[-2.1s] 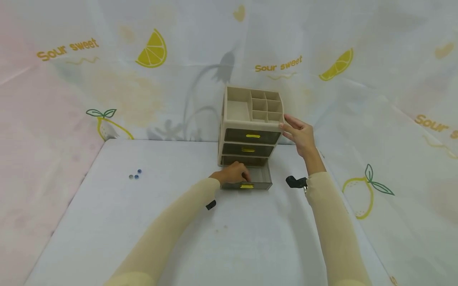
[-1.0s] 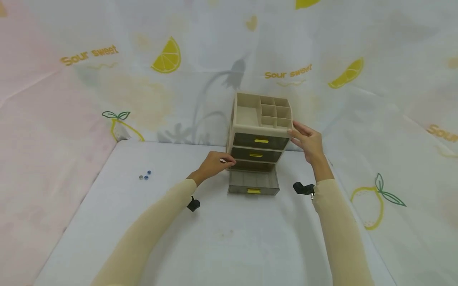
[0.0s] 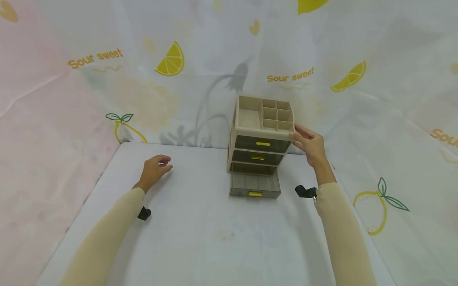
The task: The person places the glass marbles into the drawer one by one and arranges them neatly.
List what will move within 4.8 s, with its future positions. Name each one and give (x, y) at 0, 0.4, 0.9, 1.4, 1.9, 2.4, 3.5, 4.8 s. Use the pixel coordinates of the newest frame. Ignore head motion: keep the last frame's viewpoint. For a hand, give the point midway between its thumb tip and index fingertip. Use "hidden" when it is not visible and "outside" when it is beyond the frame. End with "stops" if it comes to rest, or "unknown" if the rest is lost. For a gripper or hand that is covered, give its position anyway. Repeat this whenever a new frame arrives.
left hand: (166, 163) (150, 169) (147, 173) (147, 173) (153, 172) (170, 170) (212, 166) (254, 175)

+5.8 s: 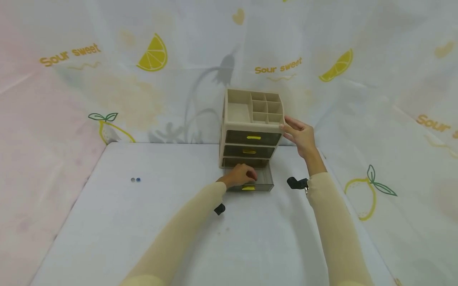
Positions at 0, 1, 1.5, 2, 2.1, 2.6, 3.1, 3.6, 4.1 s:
left hand: (252, 181) (252, 184) (250, 176) (235, 170) (231, 168) (194, 168) (159, 169) (135, 175) (132, 179)

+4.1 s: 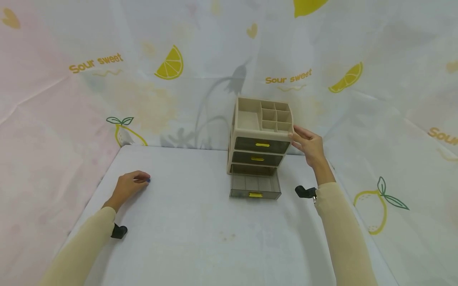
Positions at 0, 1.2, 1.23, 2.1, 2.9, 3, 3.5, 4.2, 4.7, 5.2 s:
blue glass marble: (149, 180) (151, 180) (151, 180) (175, 174) (209, 169) (213, 169) (230, 170) (248, 176) (258, 179) (265, 182)
left hand: (144, 180) (146, 180) (146, 180) (170, 174) (205, 170) (209, 170) (227, 170) (244, 177) (254, 181) (261, 183)

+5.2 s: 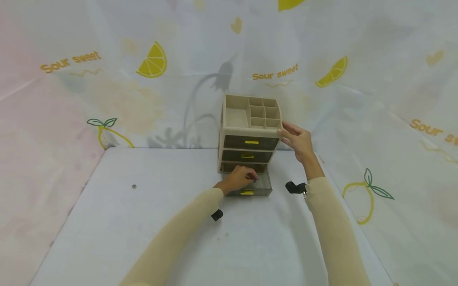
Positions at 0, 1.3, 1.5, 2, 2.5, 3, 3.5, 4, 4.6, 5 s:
yellowish glass marble: (134, 187) (134, 187) (134, 187) (134, 187) (134, 187) (134, 187) (134, 187) (134, 187) (142, 184) (147, 182)
left hand: (252, 181) (250, 189) (251, 189) (246, 184) (229, 174) (186, 169) (145, 175) (126, 184) (131, 187) (142, 183)

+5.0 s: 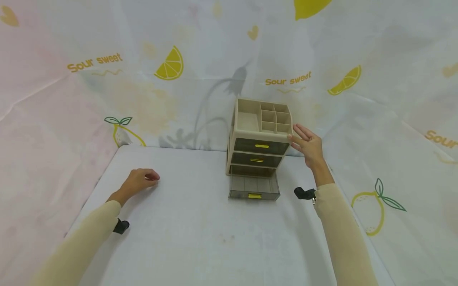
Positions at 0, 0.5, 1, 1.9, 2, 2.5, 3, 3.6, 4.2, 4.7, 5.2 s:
yellowish glass marble: (158, 180) (183, 175) (210, 174) hidden hidden hidden hidden hidden hidden hidden hidden
left hand: (153, 181) (179, 175) (206, 175) (243, 178) (246, 179) (260, 186) (267, 189) (267, 193) (267, 183) (262, 192) (253, 201)

